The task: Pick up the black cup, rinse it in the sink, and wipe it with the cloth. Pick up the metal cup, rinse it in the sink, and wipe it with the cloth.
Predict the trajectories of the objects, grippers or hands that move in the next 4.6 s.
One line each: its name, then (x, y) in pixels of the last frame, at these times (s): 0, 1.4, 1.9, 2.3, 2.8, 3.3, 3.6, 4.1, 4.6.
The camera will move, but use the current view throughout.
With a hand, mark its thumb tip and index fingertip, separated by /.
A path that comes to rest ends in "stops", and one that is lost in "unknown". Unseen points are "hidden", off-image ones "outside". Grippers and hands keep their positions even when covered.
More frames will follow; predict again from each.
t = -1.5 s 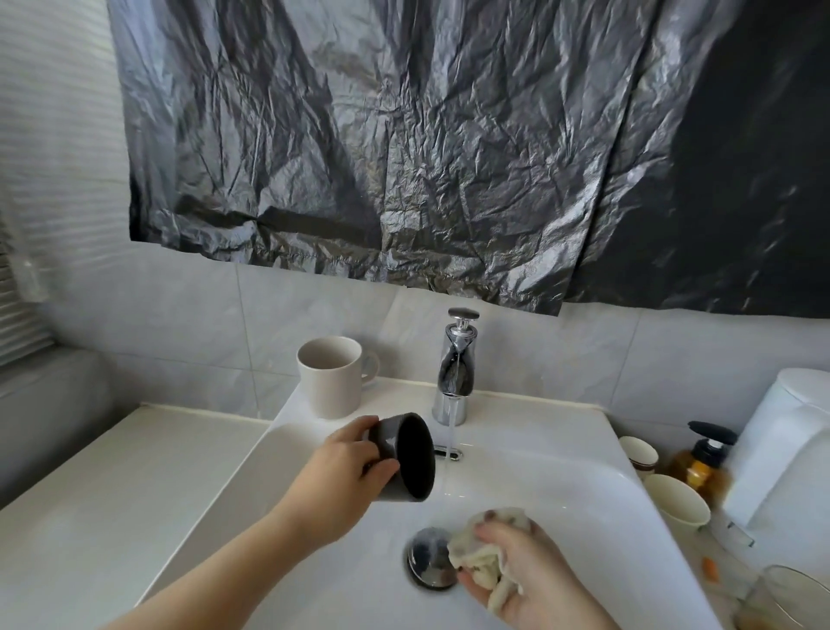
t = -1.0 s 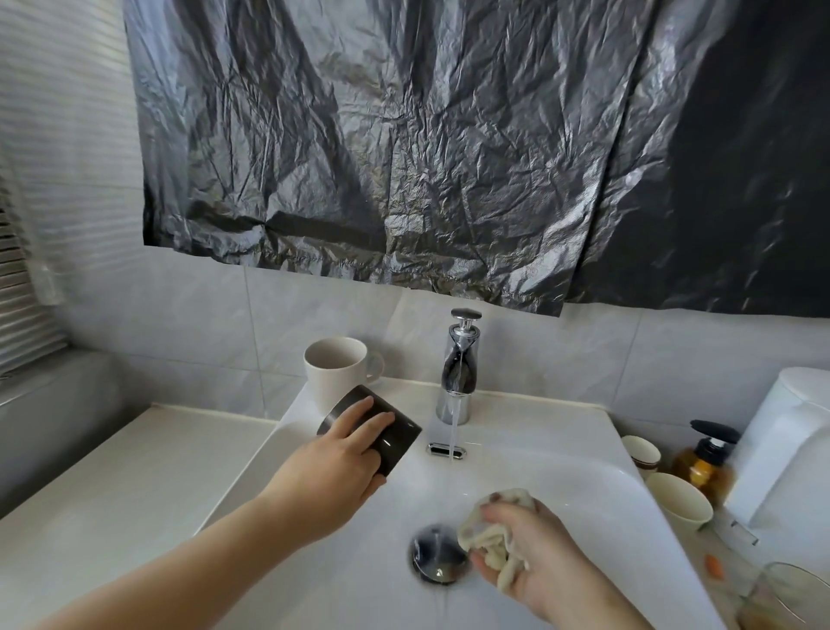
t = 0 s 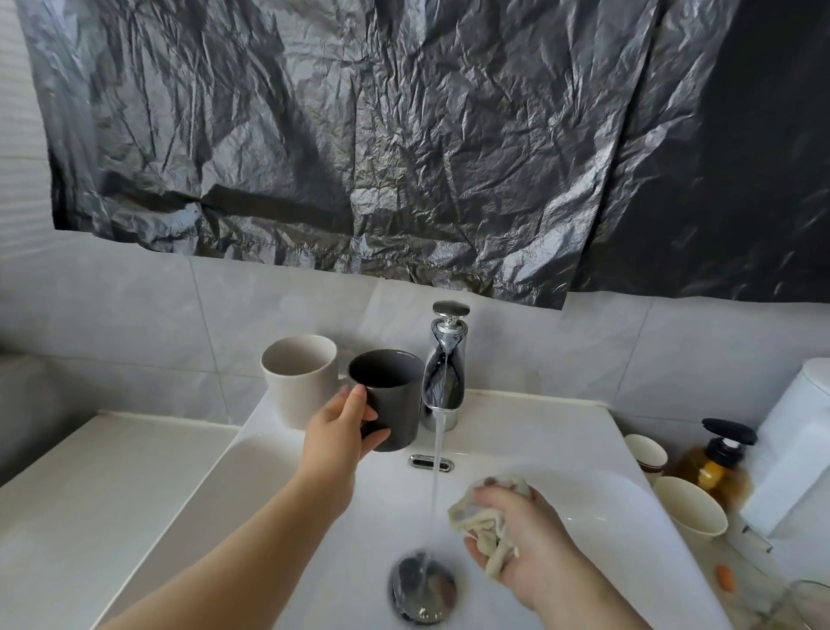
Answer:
smoky gray metallic-looking cup: hidden outside outside outside outside outside outside outside (373, 562)
off-white cloth: (485, 522) outside outside outside outside outside outside outside (438, 604)
left hand: (359, 386)/(370, 411) (442, 551)/(450, 567) outside outside outside outside outside outside (420, 572)/(354, 482)
right hand: (466, 496)/(479, 491) outside/(549, 626) outside outside outside outside outside outside (418, 571)/(424, 566)

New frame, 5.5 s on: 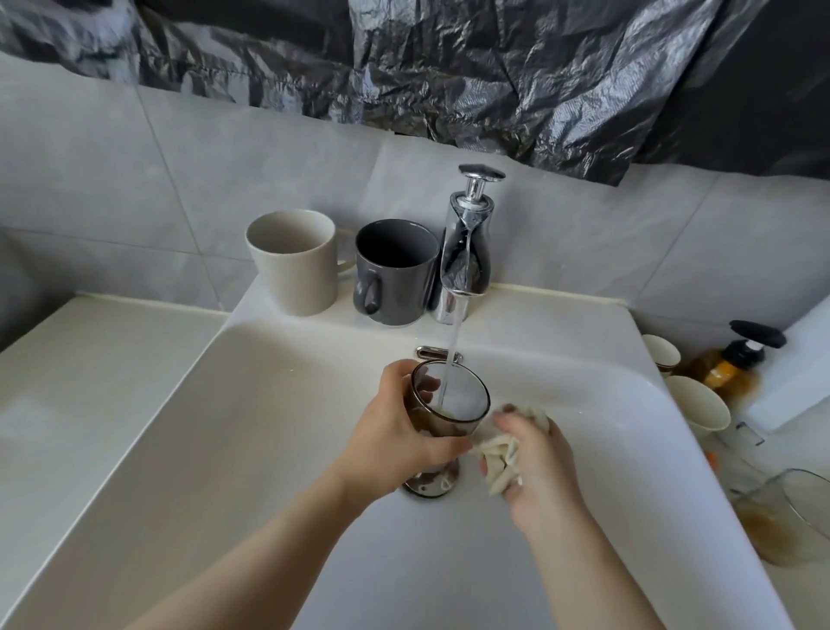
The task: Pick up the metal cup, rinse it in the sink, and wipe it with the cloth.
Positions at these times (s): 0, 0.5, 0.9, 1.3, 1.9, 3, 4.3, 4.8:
smoky gray metallic-looking cup: (444, 409) (441, 420) (432, 419) (425, 417) (426, 400) (417, 388) (414, 387) (427, 394)
off-white cloth: (503, 455) (501, 456) (503, 455) (510, 452) (448, 397) (441, 393) (435, 406) (457, 407)
left hand: (478, 449)/(436, 370) (456, 421)/(442, 387) (426, 378)/(460, 411) (420, 369)/(456, 419) (424, 352)/(437, 373) (418, 337)/(420, 346) (422, 336)/(434, 362) (406, 340)/(428, 362)
right hand: (489, 418)/(497, 418) (486, 419)/(496, 422) (490, 418)/(498, 423) (509, 406)/(516, 420) (445, 371)/(444, 330) (439, 355)/(443, 313) (435, 370)/(447, 330) (454, 354)/(456, 320)

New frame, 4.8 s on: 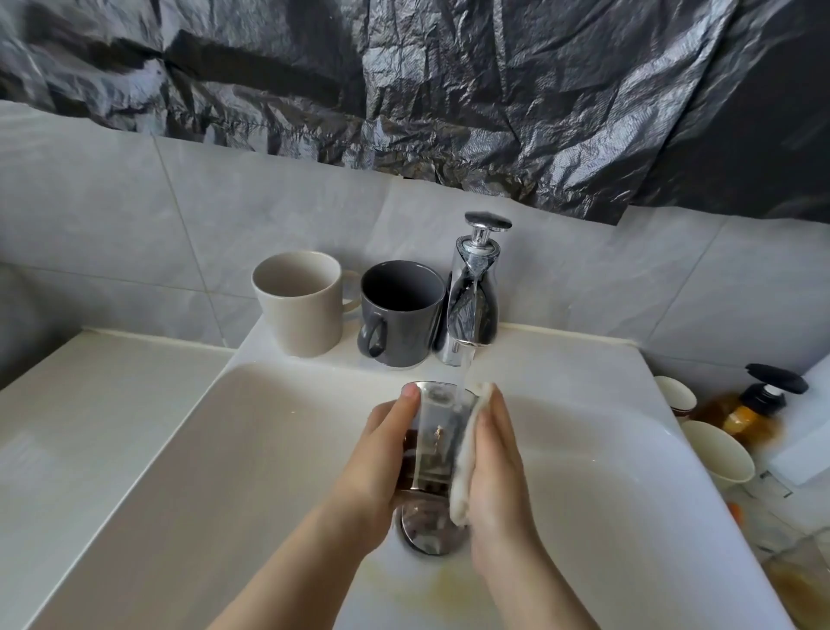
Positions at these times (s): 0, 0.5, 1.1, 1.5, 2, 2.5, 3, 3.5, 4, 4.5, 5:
smoky gray metallic-looking cup: (433, 439) (423, 438) (425, 441) (426, 446) (425, 441) (424, 436) (419, 430) (425, 430) (418, 435) (422, 433) (426, 451)
off-white cloth: (466, 455) (449, 452) (462, 456) (458, 453) (455, 447) (453, 446) (446, 443) (447, 458) (446, 438) (466, 464) (476, 491)
left hand: (412, 382)/(434, 404) (427, 383)/(432, 407) (409, 388)/(448, 416) (433, 384)/(441, 412) (412, 386)/(443, 410) (428, 382)/(434, 407) (415, 387)/(441, 408) (429, 382)/(453, 406) (424, 390)/(469, 422) (432, 402)/(431, 410) (418, 394)/(414, 416)
right hand: (461, 398)/(463, 362) (446, 414)/(457, 370) (454, 411)/(469, 363) (453, 415)/(468, 369) (456, 410)/(475, 364) (449, 407)/(472, 363) (446, 409)/(466, 368) (442, 421)/(469, 373) (437, 426)/(461, 364) (463, 413)/(466, 414) (457, 403)/(461, 480)

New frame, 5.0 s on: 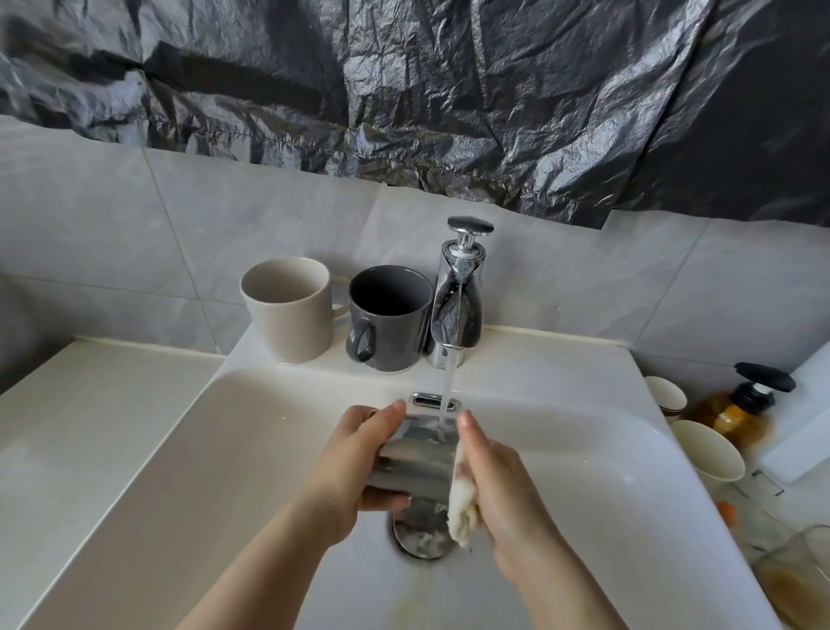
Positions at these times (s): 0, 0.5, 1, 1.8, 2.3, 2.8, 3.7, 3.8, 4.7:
smoky gray metallic-looking cup: (415, 456) (428, 456) (430, 454) (439, 451) (446, 448) (447, 447) (446, 450) (446, 444) (449, 456)
off-white cloth: (463, 496) (441, 544) (455, 535) (478, 521) (489, 510) (486, 514) (493, 509) (482, 510) (493, 519)
left hand: (407, 399)/(404, 421) (420, 408)/(417, 410) (407, 390)/(429, 403) (422, 416)/(440, 385) (435, 408)/(441, 385) (439, 404)/(440, 391) (434, 425)/(436, 393) (431, 419)/(440, 394) (436, 408)/(451, 402)
right hand: (444, 408)/(448, 485) (399, 507)/(372, 458) (390, 494)/(375, 459) (430, 481)/(408, 427) (446, 443)/(422, 423) (440, 463)/(419, 427) (454, 438)/(421, 420) (435, 456)/(420, 430) (441, 450)/(411, 439)

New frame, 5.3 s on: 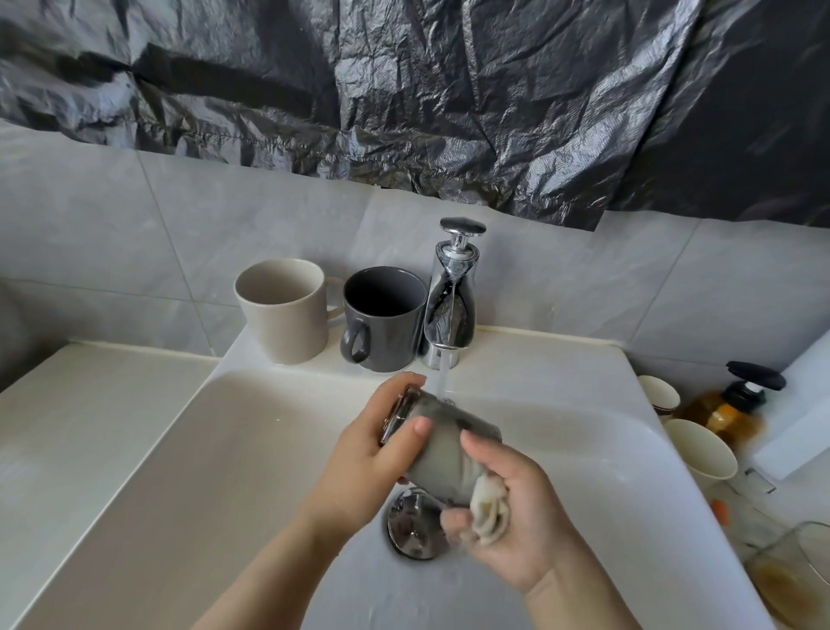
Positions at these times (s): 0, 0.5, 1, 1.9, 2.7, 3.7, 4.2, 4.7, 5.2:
smoky gray metallic-looking cup: (441, 446) (384, 418) (435, 459) (406, 440) (424, 469) (429, 431) (434, 458) (405, 468) (443, 445)
off-white cloth: (488, 507) (468, 482) (474, 463) (448, 487) (460, 485) (458, 498) (481, 483) (440, 463) (457, 486)
left hand: (434, 423)/(431, 386) (395, 395)/(411, 402) (459, 494)/(431, 433) (389, 388)/(403, 413) (426, 426)/(432, 410) (414, 403)/(413, 382) (422, 416)/(424, 388) (418, 408)/(450, 450) (431, 400)/(437, 415)
right hand: (452, 438)/(413, 419) (456, 423)/(450, 445) (455, 410)/(428, 401) (435, 409)/(428, 380) (437, 416)/(421, 403) (463, 409)/(429, 421) (455, 415)/(432, 424) (450, 422)/(444, 378) (486, 406)/(472, 440)

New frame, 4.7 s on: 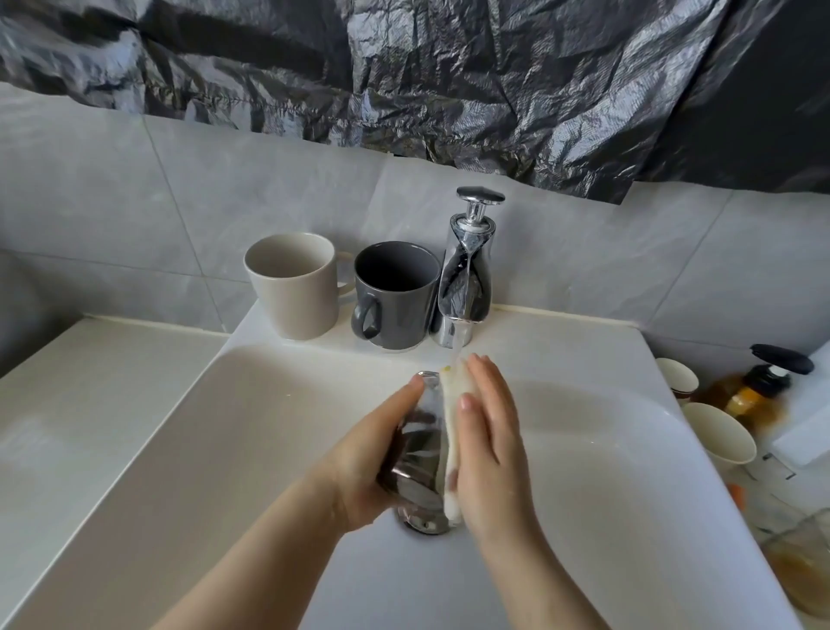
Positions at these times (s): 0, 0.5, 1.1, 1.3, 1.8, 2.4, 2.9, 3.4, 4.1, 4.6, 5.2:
smoky gray metallic-looking cup: (416, 444) (455, 422) (421, 430) (461, 440) (452, 432) (453, 419) (440, 442) (449, 429) (451, 418) (394, 469) (374, 467)
off-white cloth: (453, 439) (469, 463) (448, 465) (491, 482) (481, 475) (475, 462) (470, 466) (489, 465) (525, 445) (502, 530) (558, 595)
left hand: (430, 384)/(462, 427) (443, 376)/(449, 392) (416, 379)/(435, 417) (479, 466)/(472, 398) (464, 457)/(461, 389) (451, 377)/(444, 393) (452, 403)/(449, 423) (464, 471)/(441, 402) (461, 471)/(426, 382) (372, 507)/(381, 418) (330, 466)/(392, 383)
right hand: (463, 399)/(458, 354) (499, 384)/(485, 418) (438, 401)/(457, 439) (492, 398)/(462, 428) (493, 394)/(464, 425) (492, 386)/(479, 415) (476, 390)/(490, 439) (523, 396)/(504, 417) (557, 385)/(537, 408) (504, 458)/(491, 501) (541, 488)/(568, 560)

